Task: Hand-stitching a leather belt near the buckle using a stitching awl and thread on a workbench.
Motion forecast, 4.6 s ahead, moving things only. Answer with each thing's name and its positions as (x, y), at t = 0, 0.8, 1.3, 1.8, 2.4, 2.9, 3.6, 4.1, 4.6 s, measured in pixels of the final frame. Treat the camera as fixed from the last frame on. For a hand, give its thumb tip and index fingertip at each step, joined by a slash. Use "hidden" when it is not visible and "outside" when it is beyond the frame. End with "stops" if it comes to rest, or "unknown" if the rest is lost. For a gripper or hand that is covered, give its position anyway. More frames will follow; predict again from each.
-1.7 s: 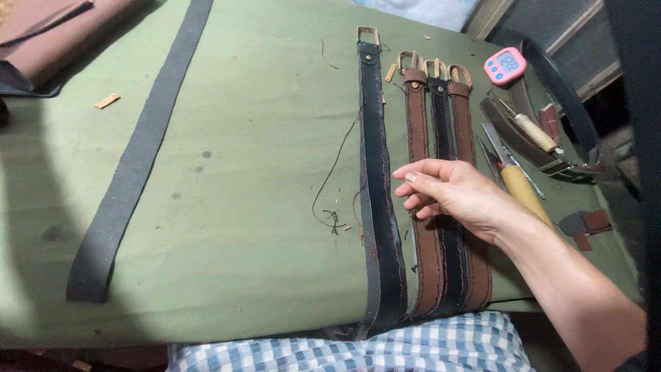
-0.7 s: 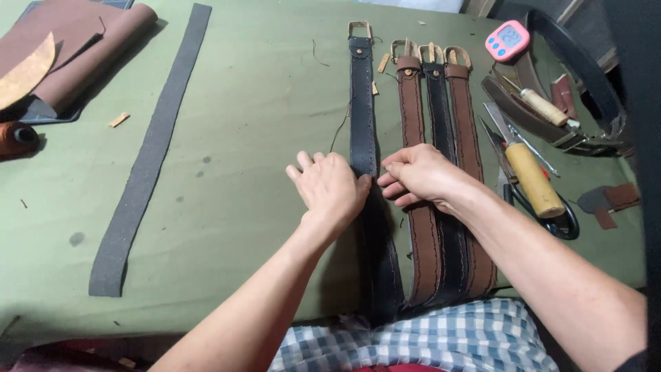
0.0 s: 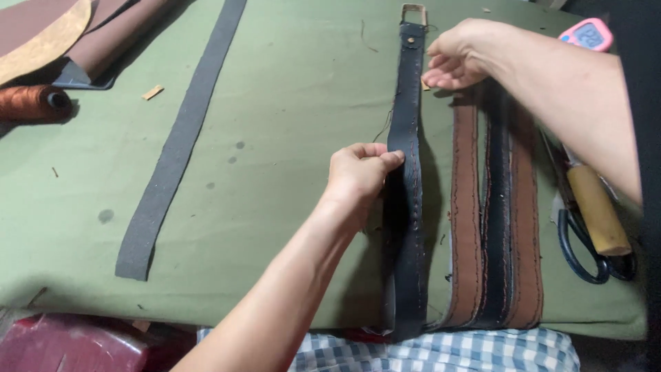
black leather belt with buckle: (406, 176) (405, 106) (333, 62) (240, 112) (250, 146) (216, 154) (251, 152) (239, 154) (280, 150)
brown stitching thread: (384, 128) (384, 128) (384, 128) (384, 128) (384, 128) (384, 128) (385, 104) stops
left hand: (402, 156)/(394, 155) (411, 59)/(418, 64) (357, 91)/(371, 96) (105, 87)/(120, 90) (104, 132)/(111, 126) (325, 132)/(334, 124) (337, 125)/(337, 131) (348, 129)/(340, 126) (339, 111)/(334, 109)
right hand: (430, 53)/(428, 72) (409, 58)/(414, 58) outside (430, 90)/(423, 96) (427, 159)/(415, 156) (412, 156)/(414, 120) (414, 153)/(415, 125) (419, 157)/(423, 131) (421, 156)/(425, 130)

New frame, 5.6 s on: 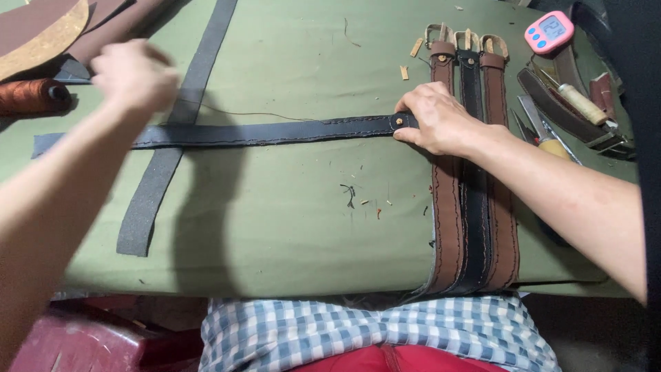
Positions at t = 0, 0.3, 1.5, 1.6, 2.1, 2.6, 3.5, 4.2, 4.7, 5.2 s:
black leather belt with buckle: (248, 134) (208, 132) (241, 130) (239, 129) (244, 129) (265, 134) (256, 130) (238, 129) (240, 127) (245, 128)
brown stitching thread: (253, 114) (214, 106) (222, 105) (222, 105) (225, 104) (290, 120) (238, 110) (228, 104) stops
left hand: (162, 77)/(175, 65) (310, 115)/(315, 108) (316, 120)/(315, 116) (314, 119)/(313, 116) (318, 122)/(312, 120) (290, 125)/(274, 120) (99, 211)/(86, 227) (311, 124)/(308, 116) (305, 121)/(307, 117) (304, 121)/(302, 121)
right hand: (395, 135)/(399, 113) (388, 134)/(390, 96) (347, 153)/(339, 131) (348, 152)/(339, 131) (346, 154)/(338, 133) (347, 154)/(338, 132) (344, 153)/(336, 131) (352, 149)/(338, 121) (350, 152)/(331, 121) (350, 152)/(332, 123)

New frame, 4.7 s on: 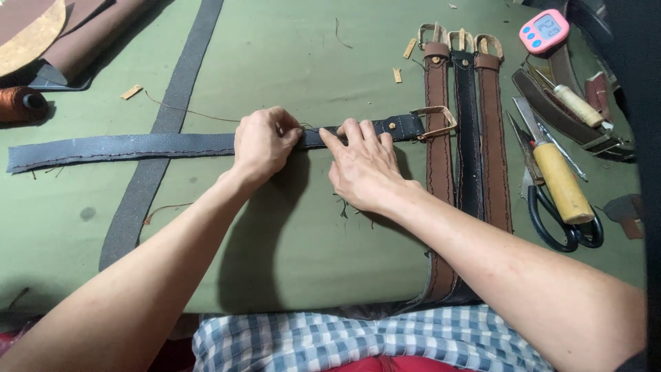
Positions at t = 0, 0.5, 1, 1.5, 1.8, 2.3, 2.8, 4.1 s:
black leather belt with buckle: (227, 144) (233, 144) (226, 144) (226, 143) (262, 147) (262, 146) (229, 145) (234, 143)
brown stitching thread: (212, 118) (216, 117) (216, 118) (215, 117) (193, 112) (194, 110) (213, 117) (218, 117)
left hand: (295, 133)/(297, 129) (294, 133)/(292, 133) (299, 125)/(296, 123) (301, 131)/(300, 128) (277, 142)/(273, 139) (288, 121)/(287, 115) (296, 140)/(295, 136) (304, 135)/(308, 127)

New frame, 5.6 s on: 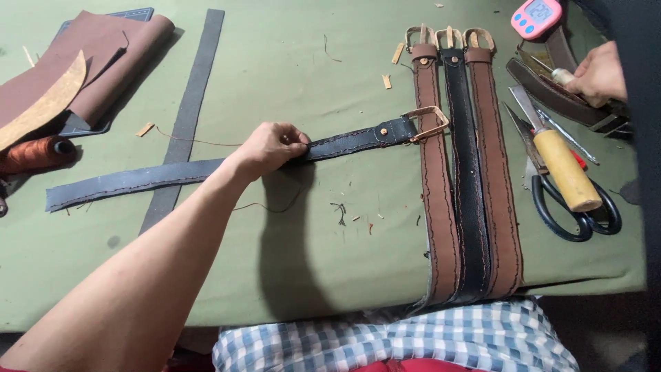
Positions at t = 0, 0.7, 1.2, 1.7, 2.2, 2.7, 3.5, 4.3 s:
black leather belt with buckle: (219, 167) (207, 174) (198, 175) (203, 174) (203, 174) (201, 173) (200, 174) (195, 175)
stitching awl with pale wooden handle: (573, 83) (451, 114) (338, 186) (326, 192) (322, 189) (320, 191) (318, 192) (321, 196)
left hand: (304, 147)/(305, 148) (302, 154)/(301, 149) (299, 151)/(299, 150) (302, 161)/(300, 149) (302, 162)/(299, 150) (302, 162)/(299, 150) (301, 159)/(300, 149) (295, 151)/(300, 150)
right hand: (560, 88)/(575, 80) (449, 100)/(427, 96) (326, 170)/(326, 155) (316, 179)/(314, 157) (312, 175)/(313, 155) (309, 176)/(311, 155) stops

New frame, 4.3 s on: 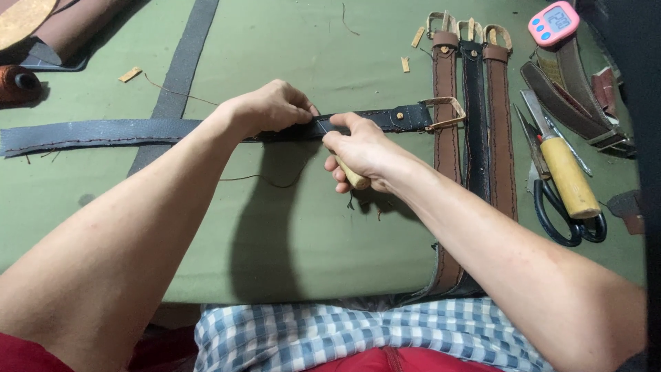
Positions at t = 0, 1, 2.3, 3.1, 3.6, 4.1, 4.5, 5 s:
black leather belt with buckle: (201, 129) (242, 130) (225, 133) (230, 132) (227, 132) (265, 134) (278, 133) (265, 134)
brown stitching thread: (205, 100) (221, 106) (215, 103) (215, 104) (217, 103) (257, 112) (268, 111) (244, 180)
left hand: (312, 119)/(315, 119) (310, 125)/(308, 122) (316, 122)/(316, 117) (314, 121)/(311, 119) (313, 118)/(309, 118) (318, 118)/(316, 110) (331, 120)/(316, 113) (310, 120)/(305, 123)
right hand: (330, 142)/(336, 126) (329, 137)/(327, 119) (332, 150)/(349, 113) (337, 153)/(349, 109) (335, 149)/(349, 111) (338, 153)/(354, 113) stops

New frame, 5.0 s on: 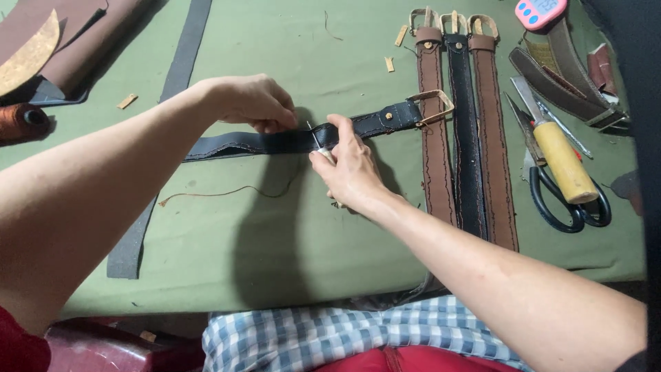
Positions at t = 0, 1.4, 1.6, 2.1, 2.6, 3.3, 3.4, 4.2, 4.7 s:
black leather belt with buckle: (246, 144) (245, 144) (250, 146) (247, 144) (246, 144) (243, 144) (241, 144) (217, 150) (217, 150)
brown stitching thread: (240, 189) (240, 189) (200, 116) (194, 115) (188, 114) (240, 114) (239, 116) (209, 122) (205, 122)
left hand: (293, 126)/(289, 129) (298, 112)/(292, 116) (301, 111)/(295, 115) (295, 107)/(289, 112) (300, 120)/(289, 119) (313, 111)/(303, 104) (312, 112)/(301, 107) (302, 139)/(303, 129) (303, 133)/(302, 128)
right hand: (315, 153)/(330, 119) (316, 155)/(329, 119) (314, 155)/(327, 118) (314, 153)/(328, 117) (315, 154)/(329, 117) (315, 154)/(328, 117) (315, 154)/(328, 117) (315, 156)/(322, 138) (312, 141)/(308, 140)

